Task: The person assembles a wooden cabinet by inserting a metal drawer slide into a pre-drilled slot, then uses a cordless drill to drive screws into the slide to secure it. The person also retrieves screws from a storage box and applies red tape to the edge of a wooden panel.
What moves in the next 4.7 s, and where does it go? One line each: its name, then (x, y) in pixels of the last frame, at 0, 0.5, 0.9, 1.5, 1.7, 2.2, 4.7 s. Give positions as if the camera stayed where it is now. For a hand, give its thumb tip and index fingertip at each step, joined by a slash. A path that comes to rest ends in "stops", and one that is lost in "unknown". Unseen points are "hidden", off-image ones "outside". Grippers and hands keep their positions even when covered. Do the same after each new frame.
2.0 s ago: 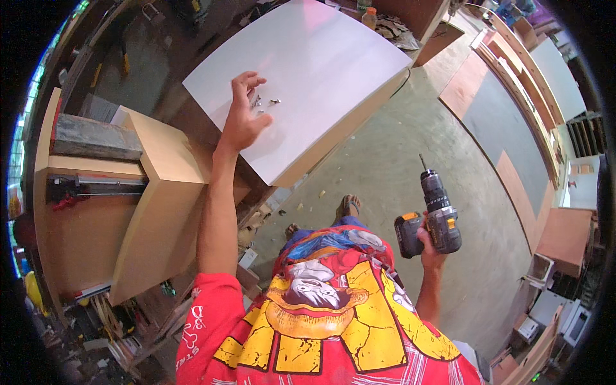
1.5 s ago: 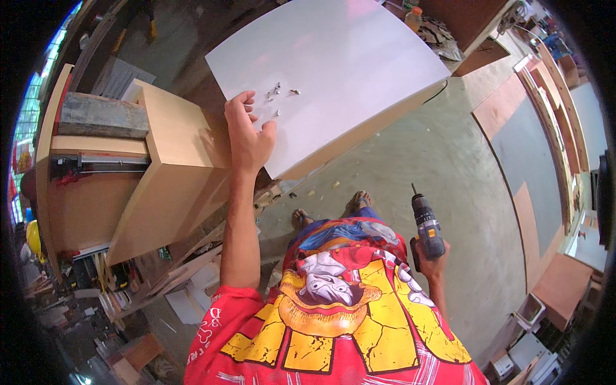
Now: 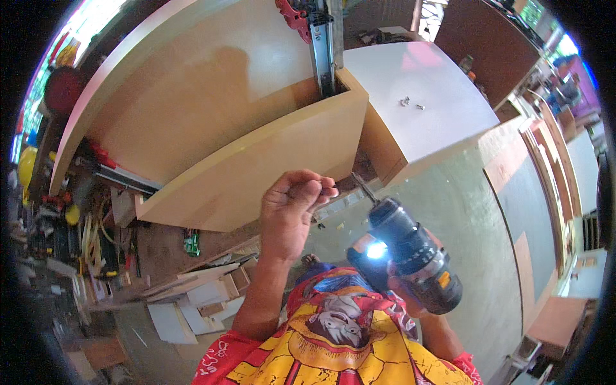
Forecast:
black and yellow cordless drill: (412, 255) (385, 280) (410, 268) (425, 236) (414, 224) (393, 144) (506, 157)
single small screw: (332, 185) (301, 168) (338, 157) (346, 77) (321, 28) hidden hidden
left hand: (314, 182)/(317, 176) (274, 162)/(291, 156) (311, 148)/(337, 150) (323, 79)/(355, 81) (299, 33)/(340, 29) outside unknown
right hand: (386, 284)/(411, 230) (350, 304)/(390, 240) (380, 290)/(413, 228) (405, 251)/(449, 183) (397, 235)/(454, 146) (345, 167)/(389, 92) (466, 173)/(484, 123)

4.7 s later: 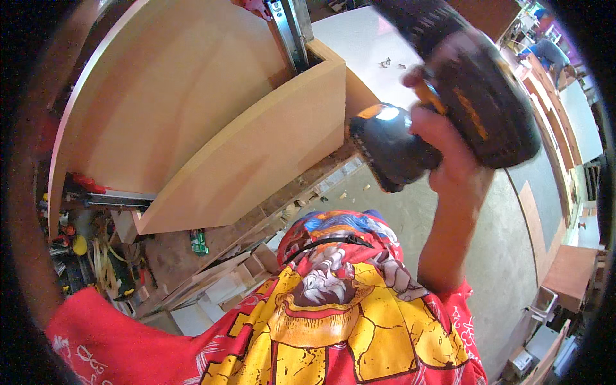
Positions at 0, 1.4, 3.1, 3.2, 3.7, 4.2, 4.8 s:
black and yellow cordless drill: (457, 96) (441, 258) (360, 240) (332, 250) (284, 274) (249, 228) (417, 194)
right hand: (413, 121)/(426, 69) (442, 271)/(440, 266) (364, 253)/(355, 235) (339, 265)/(324, 239) (276, 283)/(269, 244) (254, 254)/(250, 192) (393, 199)/(449, 183)

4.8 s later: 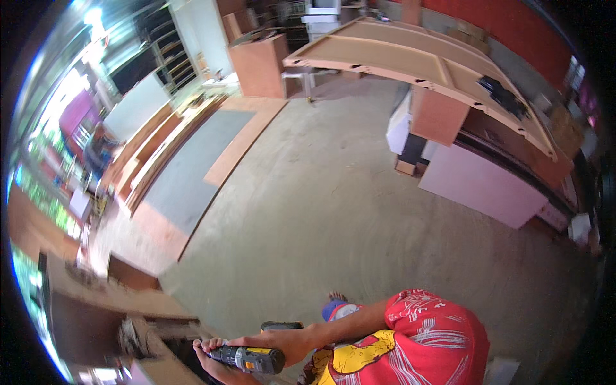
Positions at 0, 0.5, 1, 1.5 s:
black and yellow cordless drill: (250, 358) (219, 230) (235, 126) (260, 81)
left hand: (193, 341)/(202, 344) (188, 222)/(197, 221) (226, 111)/(230, 112) (259, 71)/(261, 72)
right hand: (264, 369)/(228, 342) (223, 244)/(208, 215) (231, 136)/(238, 115) (264, 90)/(271, 75)

